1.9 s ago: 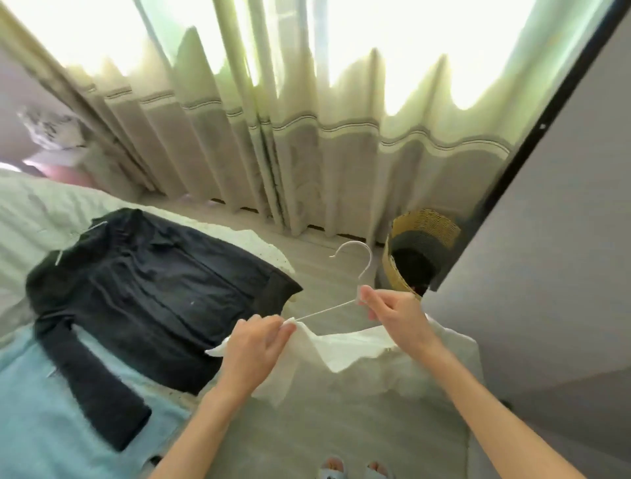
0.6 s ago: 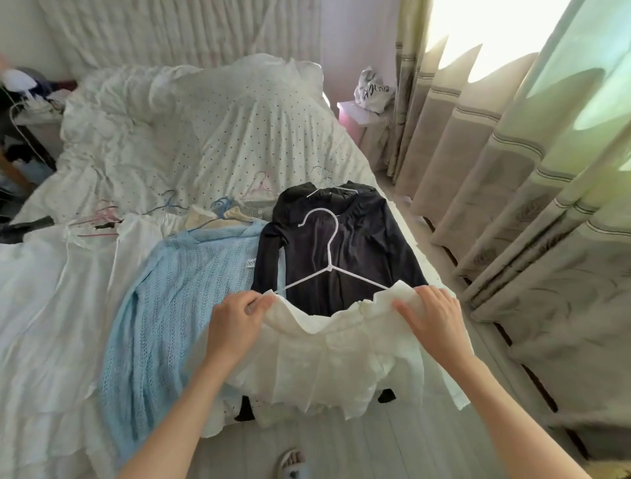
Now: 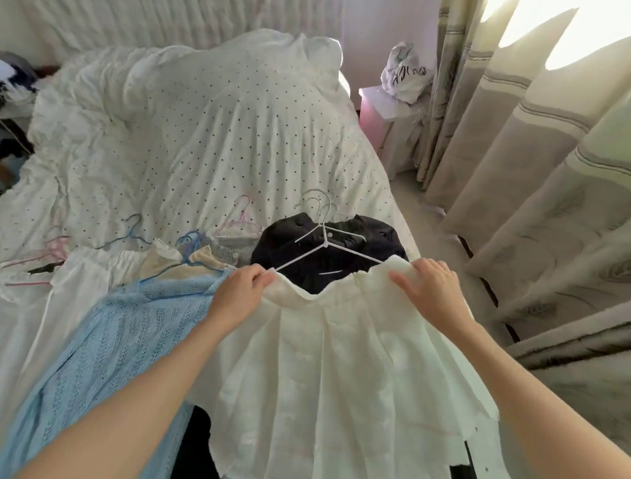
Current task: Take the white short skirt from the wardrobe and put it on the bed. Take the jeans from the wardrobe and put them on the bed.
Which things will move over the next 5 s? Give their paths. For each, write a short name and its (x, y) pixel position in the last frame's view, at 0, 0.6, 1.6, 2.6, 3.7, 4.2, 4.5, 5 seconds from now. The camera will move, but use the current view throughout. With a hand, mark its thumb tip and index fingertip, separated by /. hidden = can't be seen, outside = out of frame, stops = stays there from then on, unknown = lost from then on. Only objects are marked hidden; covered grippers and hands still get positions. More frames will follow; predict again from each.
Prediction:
white pleated skirt on hanger: (340, 375) (341, 326) (318, 347) stops
left hand: (271, 270)/(265, 283) (287, 250)/(287, 243) (395, 460)/(404, 420) unknown
right hand: (395, 269)/(411, 268) (382, 249)/(387, 238) outside unknown

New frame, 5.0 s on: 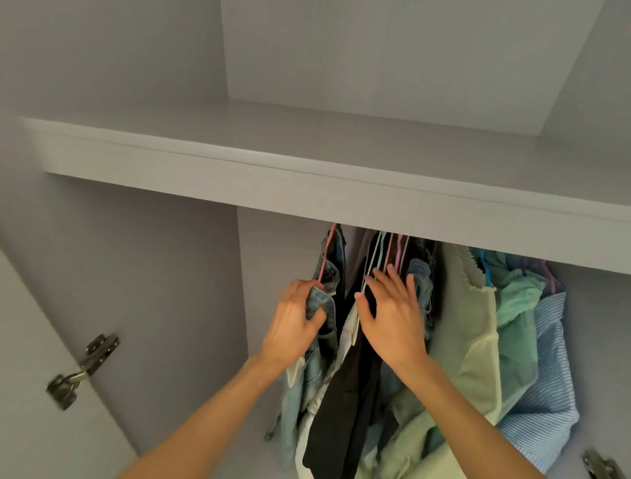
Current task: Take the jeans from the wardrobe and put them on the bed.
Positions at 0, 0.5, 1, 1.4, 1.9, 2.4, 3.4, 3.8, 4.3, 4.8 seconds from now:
light blue jeans on pink hanger: (306, 375) (257, 448) (264, 475) outside outside hidden hidden hidden hidden hidden
left hand: (319, 306)/(322, 282) (247, 396)/(247, 362) (159, 416)/(152, 389) outside unknown
right hand: (359, 291)/(367, 282) (247, 303)/(244, 310) (216, 364)/(222, 400) outside unknown

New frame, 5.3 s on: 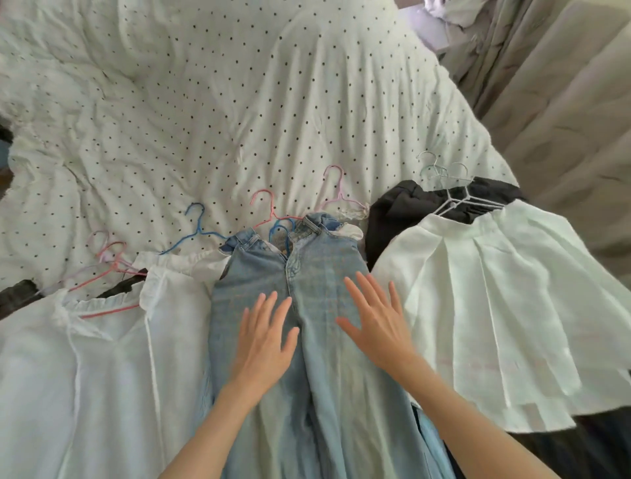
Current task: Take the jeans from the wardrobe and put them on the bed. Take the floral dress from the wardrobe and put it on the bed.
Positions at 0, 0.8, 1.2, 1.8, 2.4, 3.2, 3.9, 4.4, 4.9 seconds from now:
left hand: (295, 330)/(288, 307) outside unknown
right hand: (338, 315)/(349, 283) outside unknown

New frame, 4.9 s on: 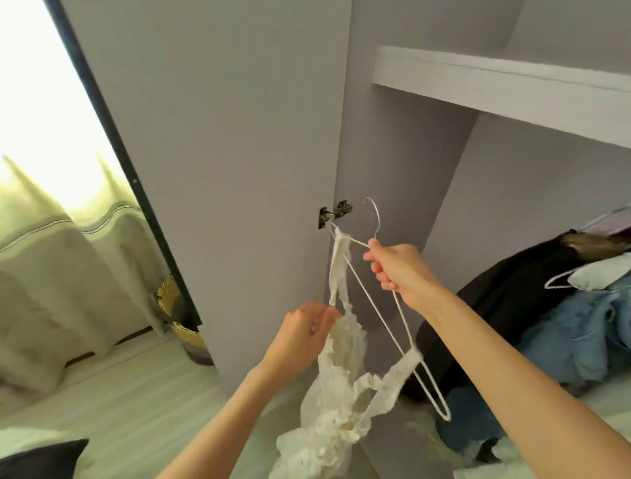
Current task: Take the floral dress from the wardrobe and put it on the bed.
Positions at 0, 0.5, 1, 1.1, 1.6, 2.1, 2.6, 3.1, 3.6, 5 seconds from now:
white floral dress on hanger: (325, 425) (277, 443) outside outside outside hidden hidden hidden outside hidden
left hand: (333, 307)/(344, 316) (83, 371)/(91, 362) outside outside unknown
right hand: (370, 241)/(362, 260) (167, 281)/(178, 314) outside outside unknown

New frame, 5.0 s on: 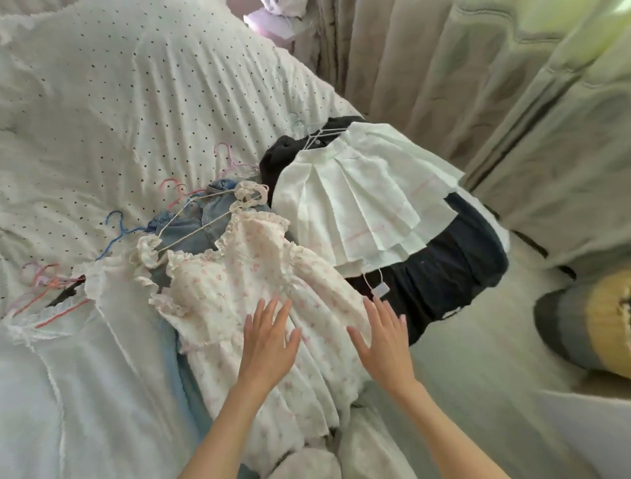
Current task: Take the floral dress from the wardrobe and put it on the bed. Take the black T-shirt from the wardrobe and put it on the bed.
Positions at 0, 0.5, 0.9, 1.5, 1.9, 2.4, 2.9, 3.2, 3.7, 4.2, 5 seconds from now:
left hand: (296, 325)/(288, 295) (577, 357)/(557, 317) outside unknown
right hand: (351, 325)/(364, 296) outside outside unknown

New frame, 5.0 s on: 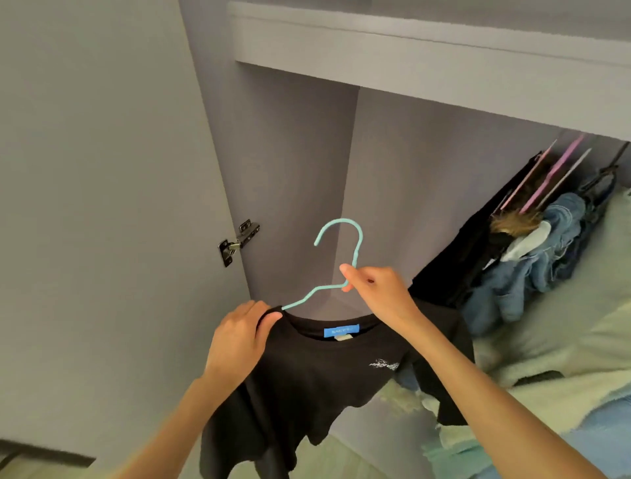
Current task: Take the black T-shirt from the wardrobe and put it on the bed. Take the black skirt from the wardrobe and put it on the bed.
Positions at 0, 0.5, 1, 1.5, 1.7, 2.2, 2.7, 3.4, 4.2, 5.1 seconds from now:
black butterfly T-shirt on blue hanger: (320, 380) outside outside hidden hidden hidden hidden hidden hidden hidden
left hand: (279, 310)/(269, 322) outside unknown
right hand: (344, 263)/(343, 292) (211, 393)/(216, 375) outside unknown

